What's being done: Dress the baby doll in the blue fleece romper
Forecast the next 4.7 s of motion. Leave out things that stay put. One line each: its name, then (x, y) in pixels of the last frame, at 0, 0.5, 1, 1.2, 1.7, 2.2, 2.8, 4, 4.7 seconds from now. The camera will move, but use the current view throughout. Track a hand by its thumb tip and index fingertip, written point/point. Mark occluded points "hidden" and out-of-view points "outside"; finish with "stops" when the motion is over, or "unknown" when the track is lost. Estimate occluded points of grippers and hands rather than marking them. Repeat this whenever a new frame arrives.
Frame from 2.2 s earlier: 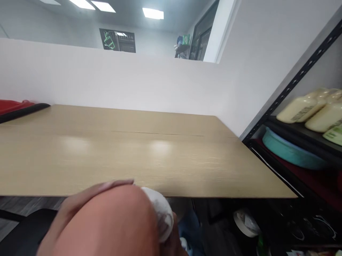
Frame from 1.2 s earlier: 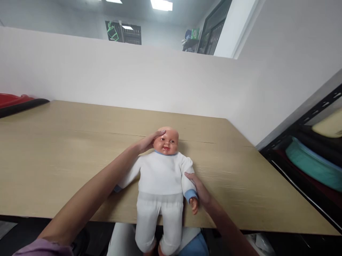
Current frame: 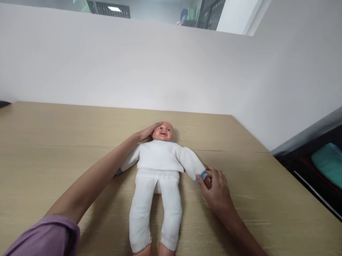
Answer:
left hand: (165, 122)/(169, 133) outside/(201, 243) outside outside outside unknown

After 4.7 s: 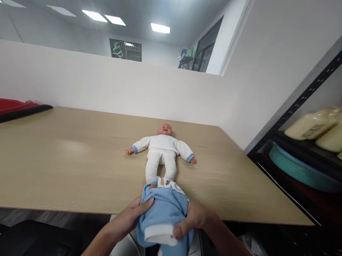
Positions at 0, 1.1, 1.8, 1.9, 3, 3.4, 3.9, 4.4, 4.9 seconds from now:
baby doll: (162, 149) (162, 149) (163, 154) (163, 155) (164, 157) stops
blue fleece romper: (164, 212) (156, 203) (156, 186) (156, 185) (173, 183) (174, 182) (176, 185) (174, 183) (174, 180)
left hand: (153, 199)/(164, 197) (143, 200)/(147, 180) (150, 181)/(155, 174) (154, 181)/(157, 180) (175, 177)/(173, 161) (168, 179)/(171, 164) (175, 175)/(176, 168) (155, 178)/(158, 165) (175, 169)/(176, 166)
right hand: (175, 234)/(157, 201) (163, 203)/(162, 181) (160, 197)/(154, 185) (159, 198)/(154, 185) (174, 167)/(173, 165) (184, 174)/(183, 176) (187, 191)/(182, 178) (186, 175)/(187, 176) (185, 182)/(181, 179)

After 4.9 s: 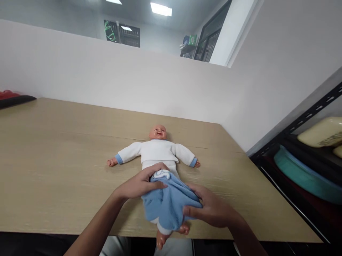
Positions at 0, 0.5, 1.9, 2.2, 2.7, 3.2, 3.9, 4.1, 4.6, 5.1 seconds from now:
blue fleece romper: (168, 201) (171, 203) (182, 218) (181, 227) (184, 224) (179, 207) (174, 200) (169, 195) (161, 189) (162, 195)
left hand: (170, 187)/(171, 180) (178, 204)/(180, 195) (175, 221)/(179, 207) (172, 215)/(182, 203) (182, 217)/(195, 193) (176, 215)/(193, 188) (176, 213)/(190, 188) (175, 206)/(186, 184) (169, 193)/(168, 183) (155, 193)/(152, 178)
right hand: (182, 206)/(177, 196) (181, 199)/(175, 193) (187, 225)/(190, 220) (181, 239)/(186, 234) (190, 235)/(195, 232) (189, 215)/(193, 205) (190, 201)/(190, 191) (186, 193)/(183, 184) (180, 192)/(173, 177) (177, 188)/(173, 182)

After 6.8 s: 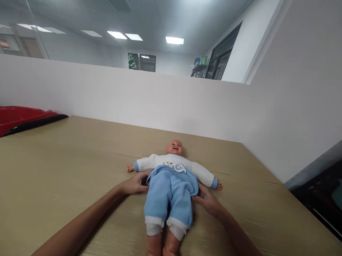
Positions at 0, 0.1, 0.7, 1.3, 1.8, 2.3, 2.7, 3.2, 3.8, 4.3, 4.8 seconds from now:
baby doll: (172, 173) (174, 171) (175, 173) (175, 177) (172, 178) (173, 177) (173, 180) (168, 176) (168, 176) (168, 182) (165, 179)
blue fleece romper: (171, 188) (173, 184) (173, 187) (176, 196) (171, 195) (174, 194) (172, 201) (165, 190) (161, 188) stops
left hand: (155, 190)/(160, 177) (155, 182)/(159, 175) (160, 177)/(163, 179) (160, 178)/(167, 171) unknown
right hand: (191, 197)/(188, 180) (195, 187)/(191, 177) (192, 182)/(190, 176) unknown

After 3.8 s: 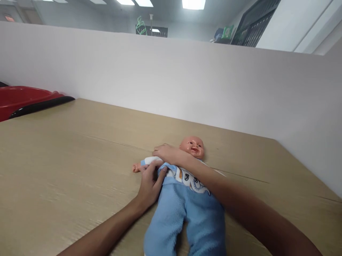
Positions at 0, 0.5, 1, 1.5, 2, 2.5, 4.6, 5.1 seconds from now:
baby doll: (189, 182) (190, 189) (187, 186) (185, 183) (183, 178) (183, 181) (181, 183) (179, 181)
left hand: (167, 169)/(167, 168) (158, 176)/(156, 172) (164, 154)/(161, 158) (162, 170)/(156, 165) (153, 177)/(146, 173) (144, 167)/(138, 169) (208, 173)/(206, 171) (205, 166)/(202, 163)
right hand: (156, 161)/(155, 162) (171, 164)/(167, 163) unknown

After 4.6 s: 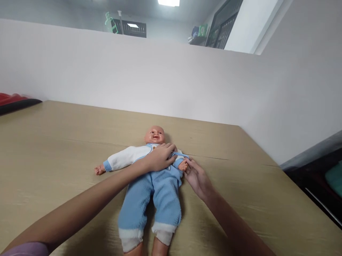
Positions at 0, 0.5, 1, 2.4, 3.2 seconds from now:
blue fleece romper: (153, 187) (155, 186) (153, 188) (158, 182) (160, 181)
left hand: (176, 157)/(176, 155) (176, 151)/(174, 150) (172, 147)/(171, 146) (137, 161)/(138, 167) (137, 178)/(137, 178)
right hand: (186, 161)/(186, 162) (180, 153)/(181, 154) (172, 150)/(171, 147) (177, 168)/(179, 168) (188, 178)/(182, 170)

